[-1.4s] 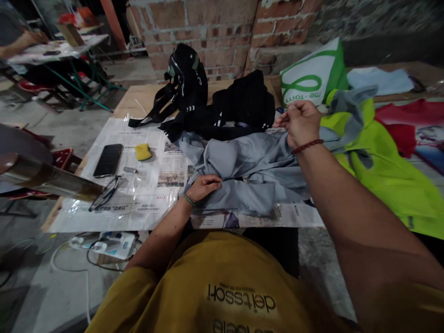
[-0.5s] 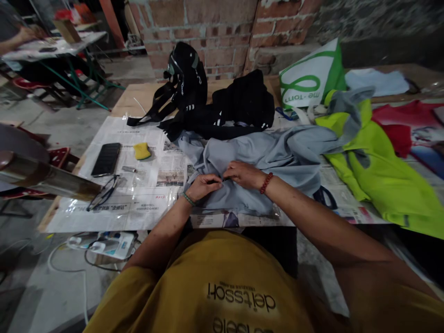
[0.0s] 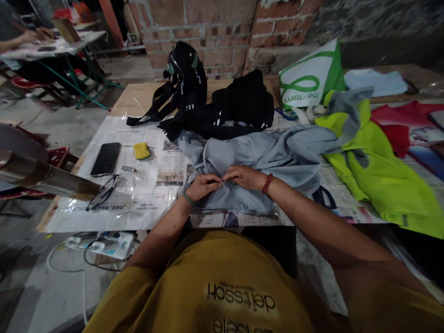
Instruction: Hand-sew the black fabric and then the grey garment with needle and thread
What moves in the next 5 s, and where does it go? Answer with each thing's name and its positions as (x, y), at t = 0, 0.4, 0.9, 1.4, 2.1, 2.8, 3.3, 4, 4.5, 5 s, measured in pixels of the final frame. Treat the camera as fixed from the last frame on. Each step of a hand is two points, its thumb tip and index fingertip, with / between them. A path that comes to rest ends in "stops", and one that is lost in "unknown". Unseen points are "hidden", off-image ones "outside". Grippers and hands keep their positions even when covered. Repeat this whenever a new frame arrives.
grey garment: (251, 164) (252, 160) (255, 162) (256, 162) (252, 162) (251, 160) (250, 154) (250, 164) (251, 165) (250, 155)
sewing needle with thread: (223, 179) (225, 178) (224, 176) (221, 173) (223, 175) (226, 176) (236, 165) (270, 123) (315, 91) (250, 156)
right hand: (230, 179)/(222, 184) (225, 173)/(222, 168) (218, 172)/(225, 176) (224, 170)/(218, 171) (222, 188)/(219, 182) (229, 178)/(228, 181) (240, 163)/(239, 166) (273, 123)/(273, 123) (315, 95)/(320, 93) (254, 156)/(250, 155)

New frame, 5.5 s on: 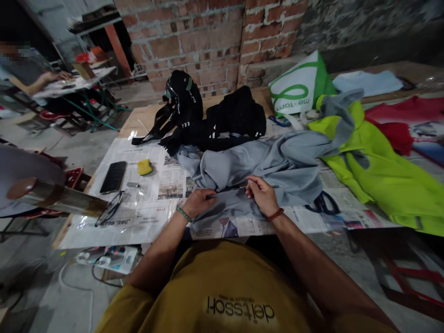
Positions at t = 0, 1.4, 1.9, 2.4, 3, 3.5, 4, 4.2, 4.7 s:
sewing needle with thread: (247, 180) (230, 197) (229, 198) (225, 195) (238, 185) (224, 190) (228, 185) (236, 172) (262, 144)
right hand: (248, 180)/(245, 179) (230, 200)/(229, 205) (230, 202)/(229, 207) (228, 199)/(226, 203) (240, 187)/(236, 189) (225, 191)/(224, 193) (229, 178)/(232, 181) (234, 171)/(237, 174) (257, 143)/(261, 146)

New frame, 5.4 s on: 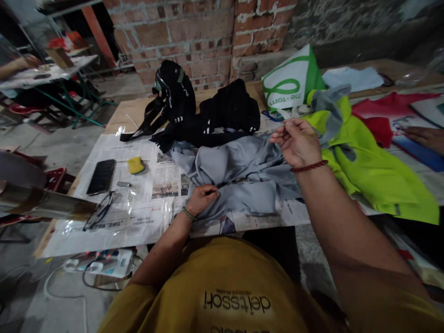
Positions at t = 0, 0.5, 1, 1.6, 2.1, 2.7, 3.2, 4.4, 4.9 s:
grey garment: (241, 170) (240, 173) (243, 165) (243, 165) (243, 164) (248, 169) (254, 169) (250, 168) (253, 165)
sewing needle with thread: (288, 120) (231, 162) (218, 186) (220, 187) (221, 187) (219, 185) (222, 177) (215, 190) (219, 192)
right hand: (284, 121)/(288, 122) (233, 164)/(229, 165) (223, 185)/(219, 189) (225, 185)/(218, 188) (218, 180)/(223, 183) (217, 184)/(225, 190) (223, 180)/(221, 178) (217, 195)/(213, 190) (222, 193)/(219, 193)

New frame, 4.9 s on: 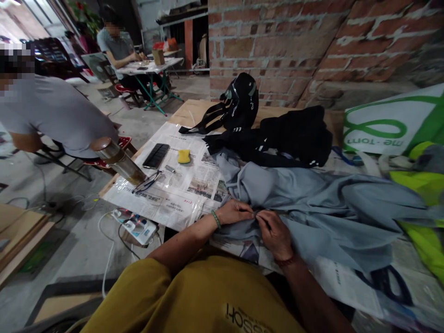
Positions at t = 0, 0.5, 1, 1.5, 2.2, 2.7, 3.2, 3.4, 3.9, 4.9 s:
grey garment: (309, 204) (301, 207) (296, 213) (311, 217) (292, 211) (292, 211) (295, 212) (282, 216) (276, 208) (289, 212)
sewing needle with thread: (255, 215) (251, 214) (251, 213) (270, 200) (312, 168) (319, 164) (332, 164) (285, 199) (282, 207) (251, 224)
left hand: (254, 216)/(255, 218) (251, 217)/(252, 220) (250, 217)/(253, 220) (249, 218)/(252, 219) (248, 218)/(249, 220) (248, 218)/(249, 220) (246, 217)/(249, 219) (248, 218)/(250, 218) (233, 216)/(234, 215) (239, 217)/(240, 216)
right hand: (258, 218)/(255, 216) (254, 218)/(250, 214) (251, 212)/(254, 210) (267, 199)/(272, 198) (313, 168)/(316, 166) (320, 165)/(323, 162) (328, 167)/(334, 164) (286, 196)/(289, 195) (283, 206)/(285, 206) (252, 231)/(248, 228)

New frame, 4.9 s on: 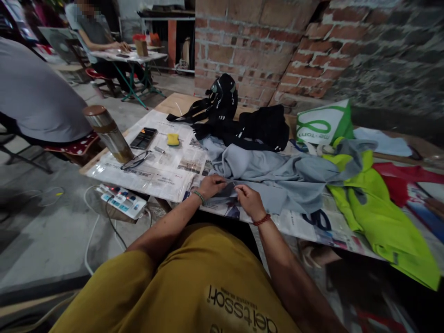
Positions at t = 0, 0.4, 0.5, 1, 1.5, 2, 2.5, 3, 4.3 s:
sewing needle with thread: (235, 186) (233, 190) (233, 191) (232, 189) (232, 188) (240, 178) (237, 182) (244, 177) (259, 162)
left hand: (225, 184)/(226, 184) (225, 185)/(227, 184) (225, 185)/(228, 184) (228, 190)/(230, 190) (228, 192)/(231, 193) (229, 190)/(231, 189) (230, 188)/(230, 189) (230, 192)/(229, 194) (227, 190)/(229, 186)
right hand: (236, 190)/(233, 190) (234, 192)/(229, 192) (234, 192)/(229, 192) (234, 192)/(230, 193) (234, 192)/(232, 188) (242, 179)/(241, 182) (238, 179)/(237, 182) (244, 173)/(247, 176) (258, 161)/(261, 162)

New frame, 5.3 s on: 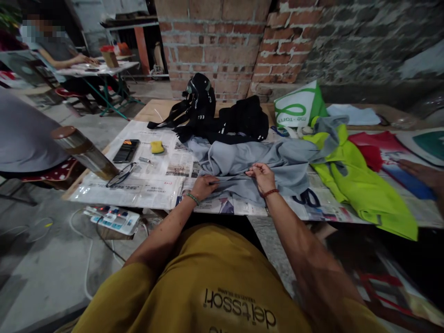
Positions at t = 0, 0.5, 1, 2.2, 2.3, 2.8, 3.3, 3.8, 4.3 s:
sewing needle with thread: (253, 166) (234, 173) (225, 178) (223, 173) (223, 173) (226, 166) hidden hidden hidden
right hand: (252, 166)/(253, 165) (238, 175)/(231, 176) (230, 180)/(224, 180) (223, 171)/(223, 175) (223, 172)/(223, 176) (229, 170)/(223, 168) (218, 184)/(216, 181) stops

